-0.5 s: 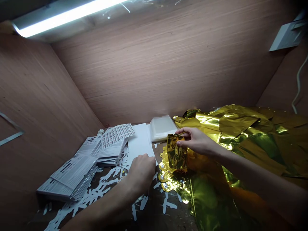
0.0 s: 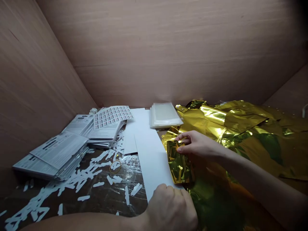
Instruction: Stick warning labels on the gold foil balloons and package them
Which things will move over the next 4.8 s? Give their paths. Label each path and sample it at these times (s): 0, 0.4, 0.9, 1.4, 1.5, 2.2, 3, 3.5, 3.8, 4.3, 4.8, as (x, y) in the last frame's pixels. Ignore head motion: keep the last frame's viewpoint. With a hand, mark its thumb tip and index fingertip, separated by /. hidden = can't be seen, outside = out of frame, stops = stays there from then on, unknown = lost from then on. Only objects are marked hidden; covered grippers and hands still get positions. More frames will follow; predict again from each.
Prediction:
folded gold foil balloon: (180, 162) (178, 183) (172, 197) (166, 194) (165, 194) (164, 194) (164, 196) (165, 198) (165, 197) (165, 198) hidden
white printed packaging card: (154, 164) (157, 165) (160, 166) (160, 166) (160, 166) (160, 166) (160, 166) (160, 166) (162, 166) (165, 172) (163, 200)
right hand: (177, 151)/(175, 143) (172, 168)/(169, 159) (173, 180)/(167, 176) (168, 175)/(166, 180) (167, 176)/(166, 182) (171, 174)/(171, 180) (170, 173)/(172, 180) (172, 157)/(171, 156) (172, 157)/(169, 142) (177, 161)/(179, 166) (176, 176)/(180, 179)

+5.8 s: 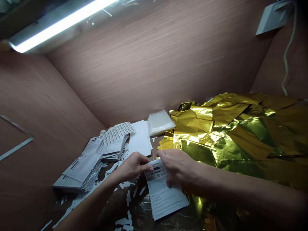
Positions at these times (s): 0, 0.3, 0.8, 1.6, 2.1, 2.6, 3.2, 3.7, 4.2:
white printed packaging card: (165, 189) (161, 131) (161, 125) (166, 113) (170, 107) (172, 106) (165, 122) (168, 117) (172, 109)
clear plastic sleeve: hidden hidden hidden hidden hidden (150, 114) (143, 109) (139, 108) (141, 106)
left hand: (156, 169)/(150, 175) (146, 127)/(147, 132) (146, 124)/(148, 126) (143, 133)/(149, 138) unknown
right hand: (168, 186)/(160, 163) (166, 130)/(171, 136) (168, 128)/(178, 135) (174, 118)/(179, 126) (177, 111)/(182, 119) (178, 109)/(182, 118) (171, 124)/(176, 132) (174, 119)/(180, 126) (179, 109)/(183, 117)

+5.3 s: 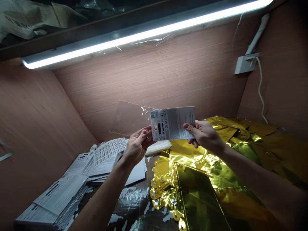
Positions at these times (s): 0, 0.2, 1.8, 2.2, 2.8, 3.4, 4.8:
white printed packaging card: (173, 123) (173, 124) (158, 131) (159, 134) (159, 137) (154, 133) (149, 137)
clear plastic sleeve: (136, 120) (137, 122) (158, 131) (160, 134) (160, 137) (155, 134) (150, 138)
sheet of warning labels: (110, 150) (110, 150) (110, 150) (109, 146) (108, 140) (104, 144) (104, 144)
right hand: (183, 124)/(190, 133) (182, 126)/(187, 135) (174, 136)/(176, 142) (175, 133)/(178, 140) (175, 135)/(178, 142) (172, 136)/(174, 145) (168, 156)/(165, 146)

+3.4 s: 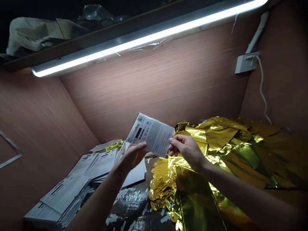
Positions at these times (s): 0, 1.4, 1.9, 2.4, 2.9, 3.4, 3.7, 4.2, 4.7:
white printed packaging card: (151, 135) (146, 139) (146, 140) (146, 141) (201, 172) (257, 208) (254, 200) (283, 218) (252, 204)
clear plastic sleeve: (152, 136) (147, 140) (147, 141) (147, 141) (203, 173) (260, 210) (258, 204) (286, 221) (255, 206)
pile of gold foil balloons: (219, 172) (219, 172) (219, 172) (219, 172) (219, 172) (219, 172) (219, 172) (219, 172) (206, 163)
left hand: (147, 147)/(155, 140) (150, 141)/(154, 140) (149, 142)/(156, 140) (149, 143)/(156, 141) (196, 166)/(205, 168) (256, 200)/(288, 217) (248, 190)/(294, 213) (277, 205)/outside (250, 194)/(264, 202)
right hand: (169, 138)/(171, 147) (164, 158)/(162, 148) (163, 157)/(161, 148) (162, 161)/(160, 154) (197, 115)/(197, 120) (259, 81)/(254, 90) (290, 53)/(281, 69) (264, 68)/(263, 80) (218, 114)/(218, 112)

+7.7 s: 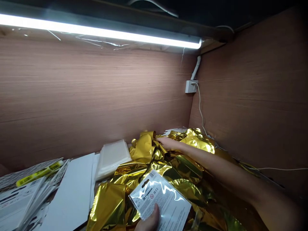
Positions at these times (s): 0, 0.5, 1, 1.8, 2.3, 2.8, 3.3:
white printed packaging card: (161, 202) (159, 200) (160, 199) (152, 168) (151, 155) (147, 152) (147, 152)
clear plastic sleeve: (163, 203) (160, 201) (161, 200) (154, 170) (151, 156) (147, 152) (147, 152)
pile of gold foil balloons: (176, 176) (173, 176) (173, 175) (183, 181) (179, 176) (176, 171) (174, 172)
left hand: (157, 201)/(154, 198) (152, 193)/(155, 195) (156, 198)/(159, 195) (160, 169)/(162, 170) (147, 150)/(136, 135) (180, 147)/(176, 143) (174, 154)/(173, 154)
right hand: (156, 147)/(155, 143) (170, 137)/(170, 134) (174, 134)/(175, 131) (172, 135)/(171, 132) unknown

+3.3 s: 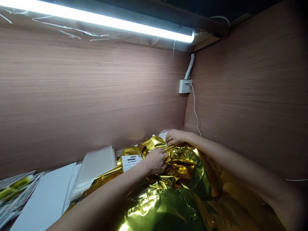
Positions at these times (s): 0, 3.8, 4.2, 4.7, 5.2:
white printed packaging card: (133, 164) (138, 176) (133, 182) (109, 154) (105, 157)
clear plastic sleeve: (133, 165) (139, 177) (134, 183) (109, 156) (107, 160)
pile of gold foil balloons: (166, 186) hidden (159, 198) (155, 198) (156, 198)
left hand: (167, 163)/(166, 162) (133, 178)/(125, 168) (139, 183)/(121, 161) (111, 154)/(109, 150) (105, 156)/(106, 152)

